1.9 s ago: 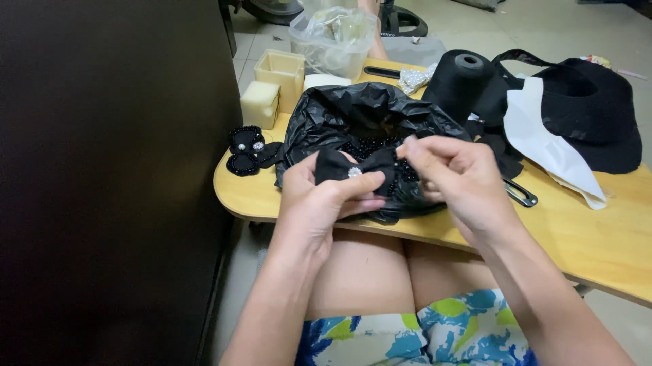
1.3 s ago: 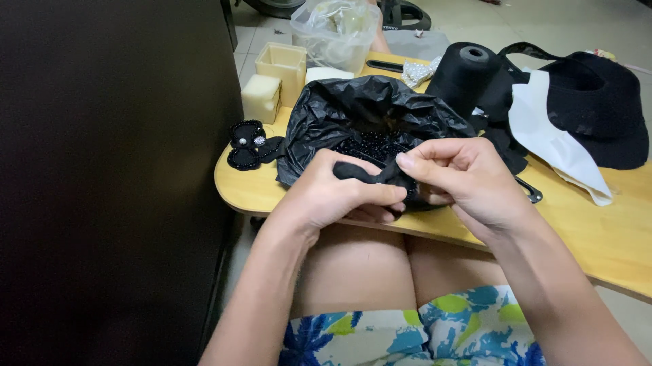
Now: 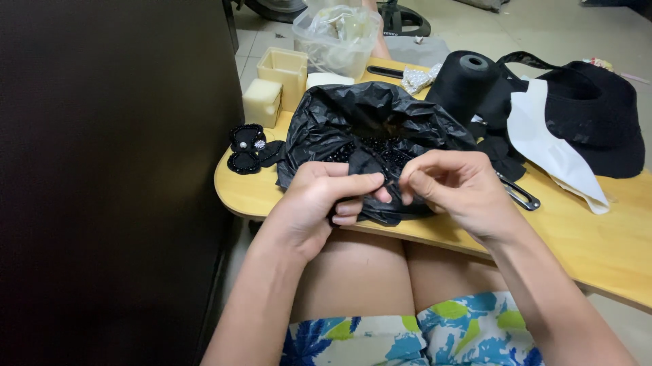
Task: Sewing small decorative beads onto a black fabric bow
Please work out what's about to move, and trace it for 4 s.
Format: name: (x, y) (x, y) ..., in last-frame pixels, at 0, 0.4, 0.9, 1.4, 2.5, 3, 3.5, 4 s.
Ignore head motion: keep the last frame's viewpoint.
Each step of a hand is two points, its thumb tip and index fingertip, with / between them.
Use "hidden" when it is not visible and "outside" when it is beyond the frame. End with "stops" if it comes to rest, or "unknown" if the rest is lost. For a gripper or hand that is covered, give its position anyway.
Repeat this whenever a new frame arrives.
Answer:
black fabric bow with rhinestone: (365, 175) (372, 176) (373, 173) (375, 173) (384, 175) (382, 173) (373, 173) (357, 168)
left hand: (381, 178)/(378, 191) (395, 185)/(392, 198) (396, 182)/(394, 193) (398, 182)/(394, 193) (404, 184)/(400, 194) (401, 183)/(398, 191) (395, 182)/(391, 192) (371, 176)/(372, 186)
right hand: (408, 172)/(401, 177) (401, 177)/(395, 180) (401, 178)/(397, 178) (403, 178)/(398, 178) (404, 182)/(404, 183) (406, 182)/(401, 175) (397, 181)/(383, 161) (417, 157)/(414, 162)

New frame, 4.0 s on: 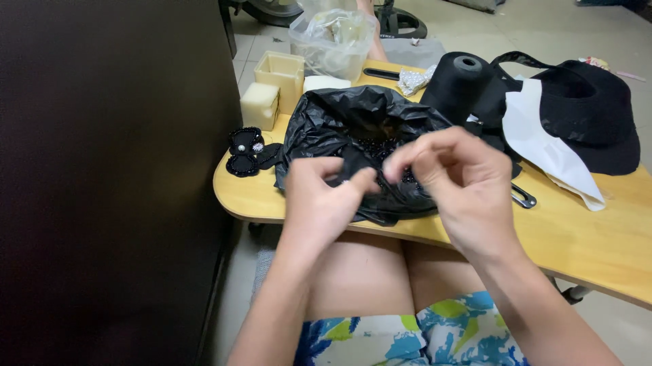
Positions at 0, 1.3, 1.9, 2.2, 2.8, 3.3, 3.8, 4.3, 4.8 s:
black fabric bow with rhinestone: (354, 168) (340, 166) (342, 167) (342, 166) (345, 168) (352, 172) (359, 177) (367, 183) (363, 152)
thin sewing needle: hidden (362, 175) (365, 182) (364, 178) (365, 177) (368, 174) (373, 173) (375, 173) (390, 148)
left hand: (367, 176)/(368, 186) (347, 179)/(355, 181) (350, 179)/(354, 185) (348, 179)/(349, 186) (351, 182)/(353, 187) (354, 184)/(359, 187) (359, 169)/(355, 168) (356, 175)/(364, 166) (386, 171)/(378, 172)
right hand: (412, 156)/(410, 162) (377, 189)/(363, 203) (377, 189)/(366, 203) (377, 191)/(367, 204) (376, 188)/(367, 205) (375, 181)/(373, 200) (378, 179)/(384, 185) (376, 183)/(383, 177) (393, 160)/(391, 172)

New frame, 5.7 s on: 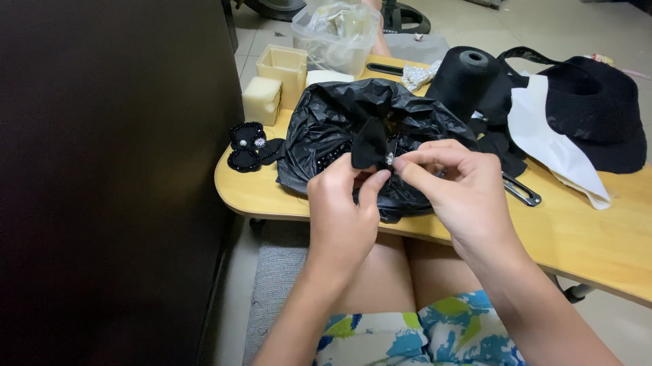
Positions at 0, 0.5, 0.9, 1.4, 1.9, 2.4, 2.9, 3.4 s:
black fabric bow with rhinestone: (379, 156) (386, 155) (381, 155) (378, 165) (383, 164) (385, 163) (392, 147) (393, 144)
thin sewing needle: (395, 165) (428, 152) (451, 142) (528, 101) (472, 130) (419, 157) (431, 143) (433, 144)
left hand: (385, 168)/(382, 171) (391, 170)/(391, 179) (381, 181)/(380, 188) (375, 190)/(379, 200) (381, 189)/(383, 200) (382, 188)/(387, 197) (400, 192)/(395, 190) (401, 194)/(398, 188)
right hand: (395, 167)/(400, 154) (396, 174)/(393, 164) (468, 130)/(457, 131) (524, 115)/(540, 128) (429, 152)/(415, 161) (414, 170)/(409, 178) (422, 154)/(411, 164) (422, 151)/(414, 159)

